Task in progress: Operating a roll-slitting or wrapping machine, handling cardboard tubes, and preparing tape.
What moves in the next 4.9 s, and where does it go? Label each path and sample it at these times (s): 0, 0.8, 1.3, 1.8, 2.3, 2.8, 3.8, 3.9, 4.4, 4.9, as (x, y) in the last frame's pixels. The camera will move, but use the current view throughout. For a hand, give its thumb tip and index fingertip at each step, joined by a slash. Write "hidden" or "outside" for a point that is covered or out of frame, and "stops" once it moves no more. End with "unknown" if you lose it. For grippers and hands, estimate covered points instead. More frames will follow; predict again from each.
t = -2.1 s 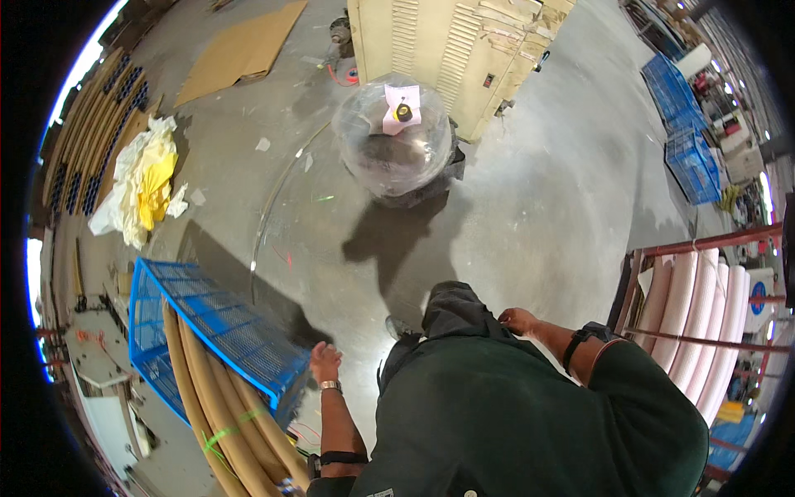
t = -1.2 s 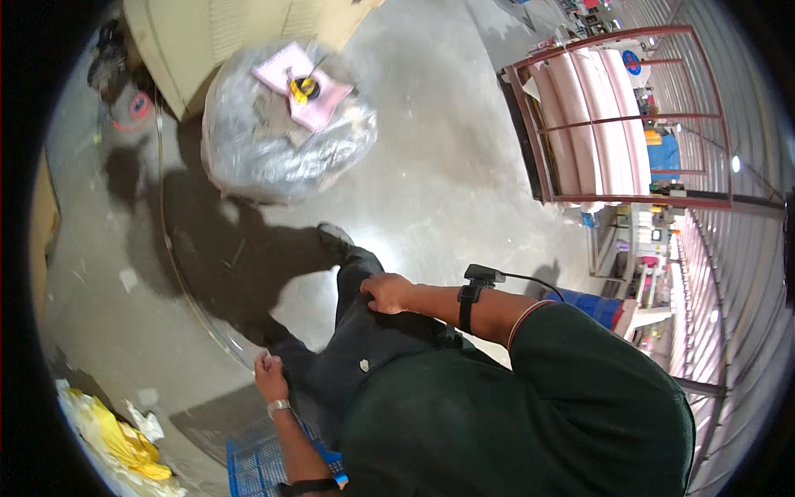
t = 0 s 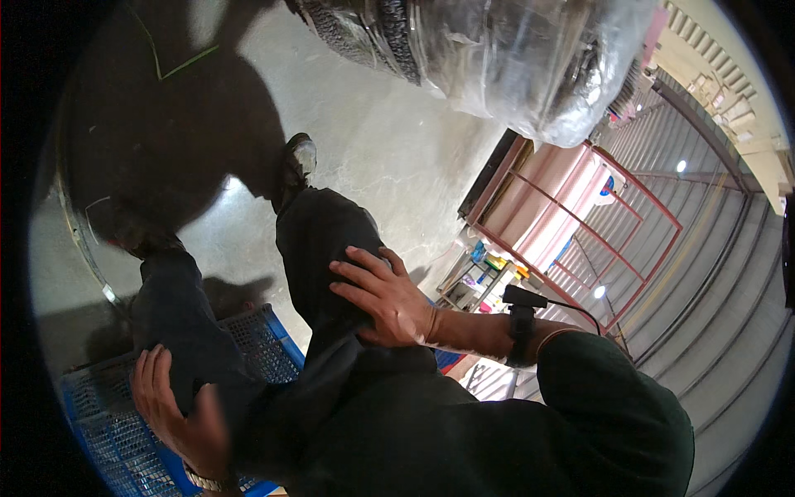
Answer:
left hand: (197, 386)/(164, 356) (183, 365)/(158, 338) (228, 391)/(198, 360) (311, 239)/(297, 185) (461, 172)/(461, 165) (494, 263)/(490, 250) (481, 275)/(480, 270) (480, 275)/(479, 270) (473, 249)/(470, 248) (478, 257)/(477, 255)
right hand: (367, 332)/(336, 286) (353, 341)/(335, 303) (382, 362)/(374, 337) (439, 325)/(434, 307) (377, 347)/(368, 343) (411, 330)/(401, 321) (415, 331)/(409, 330) (415, 330)/(409, 329) (444, 316)/(440, 316) (447, 307)/(443, 306)

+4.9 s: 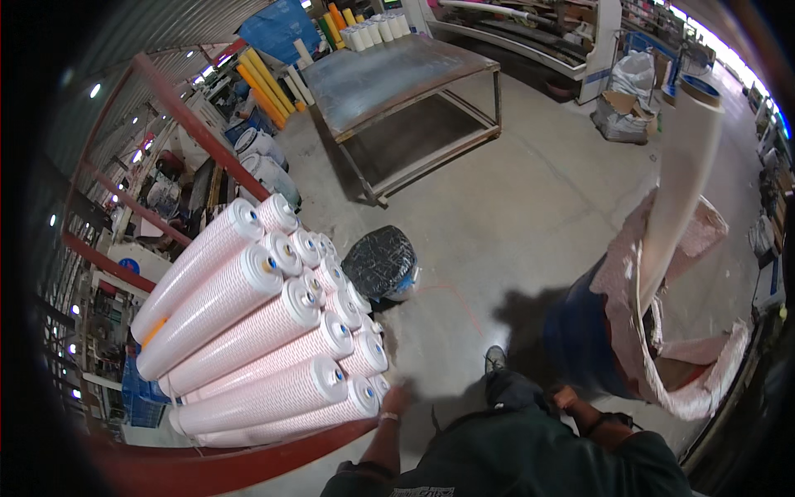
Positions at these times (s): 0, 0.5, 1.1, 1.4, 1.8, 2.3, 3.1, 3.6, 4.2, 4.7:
left hand: (409, 397)/(408, 393) (415, 343)/(414, 344) (419, 184)/(419, 184) (422, 202)/(420, 203) (448, 147)/(448, 148) (493, 89)/(492, 89) (518, 94)/(517, 97) (558, 86)/(556, 88) (570, 90)/(569, 91) (589, 83)/(586, 85)
right hand: (547, 396)/(549, 393) (517, 263)/(518, 263) (529, 250)/(530, 253) (546, 179)/(547, 183) (549, 149)/(550, 155) (550, 153)/(550, 157) (590, 134)/(591, 141) (606, 113)/(608, 120) (634, 122)/(634, 128) (644, 119)/(644, 125)

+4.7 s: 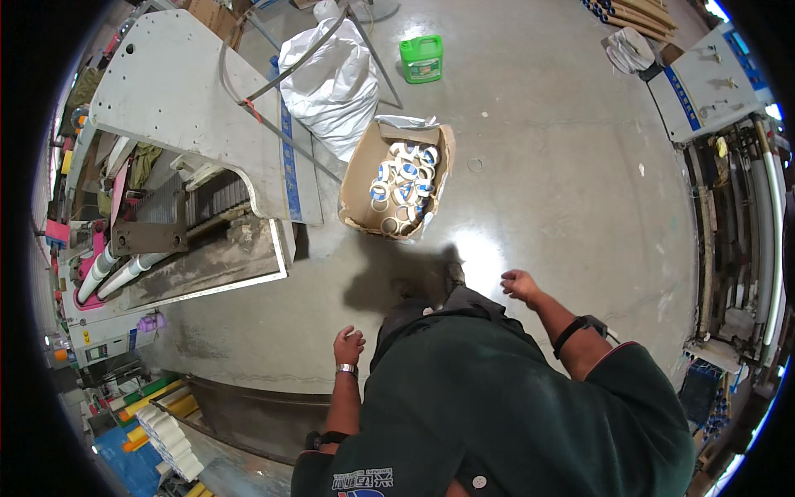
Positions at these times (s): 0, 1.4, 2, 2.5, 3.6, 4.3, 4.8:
left hand: (359, 333)/(353, 326) (346, 327)/(344, 324) (346, 323)/(342, 322) (402, 319)/(394, 319) (465, 311)/(457, 312) (396, 305)/(392, 308) (394, 304)/(392, 307)
right hand: (502, 284)/(502, 279) (473, 283)/(477, 277) (488, 251)/(488, 245) (528, 199)/(527, 198) (539, 154)/(535, 155) (480, 172)/(479, 172) (465, 166)/(464, 166)

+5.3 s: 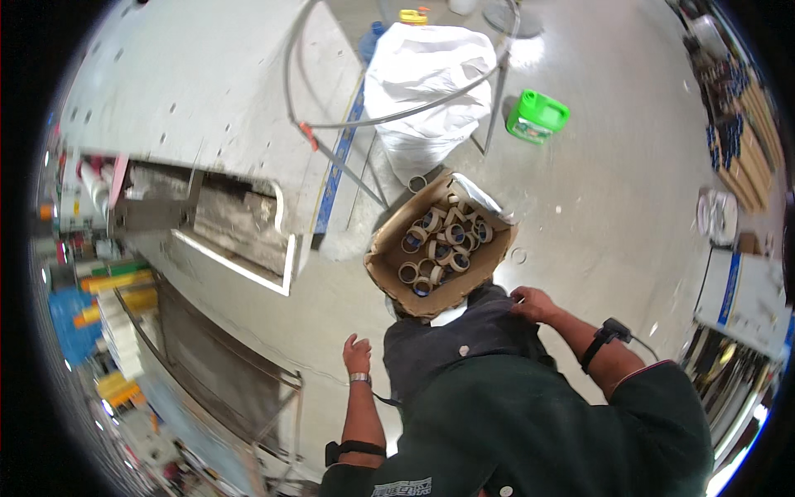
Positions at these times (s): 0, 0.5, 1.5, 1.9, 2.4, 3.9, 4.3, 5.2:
white tape roll: (417, 184) (417, 184) (410, 184) (416, 183) (402, 163) (506, 493) outside outside
left hand: (366, 340)/(356, 334) (384, 215)/(383, 212) (404, 197)/(407, 192) (409, 195)/(412, 187) (399, 176)/(397, 172) (450, 491)/outside (461, 496)/outside outside
right hand: (514, 309)/(514, 299) (459, 320)/(469, 303) (464, 310)/(470, 296) (462, 307)/(468, 294) (464, 310)/(469, 299) outside/(548, 462) outside outside

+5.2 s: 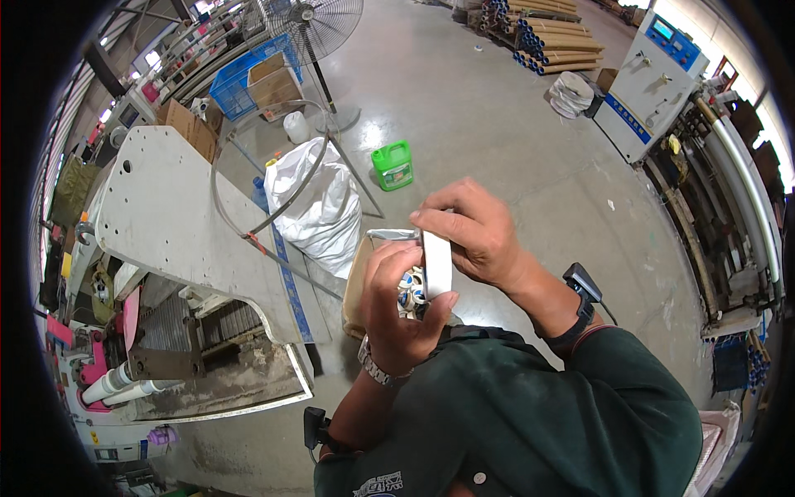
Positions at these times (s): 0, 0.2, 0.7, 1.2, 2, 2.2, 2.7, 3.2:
white tape roll: (436, 261) (439, 266) (441, 277) (444, 285) (420, 295) (416, 284) (438, 281) (437, 282)
left hand: (454, 292)/(421, 256) (451, 296)/(424, 266) (431, 293)/(421, 279) (422, 300)/(415, 298) (329, 308)/(314, 305) (333, 317)/(319, 320) (217, 371)/(205, 371) (157, 368)/(151, 362)
right hand: (428, 235)/(422, 216) (437, 236)/(431, 220) (444, 246)/(437, 234) (453, 252)/(448, 240) (428, 291)/(420, 280) (427, 287)/(419, 279) (447, 281)/(444, 278) (456, 276)/(453, 275)

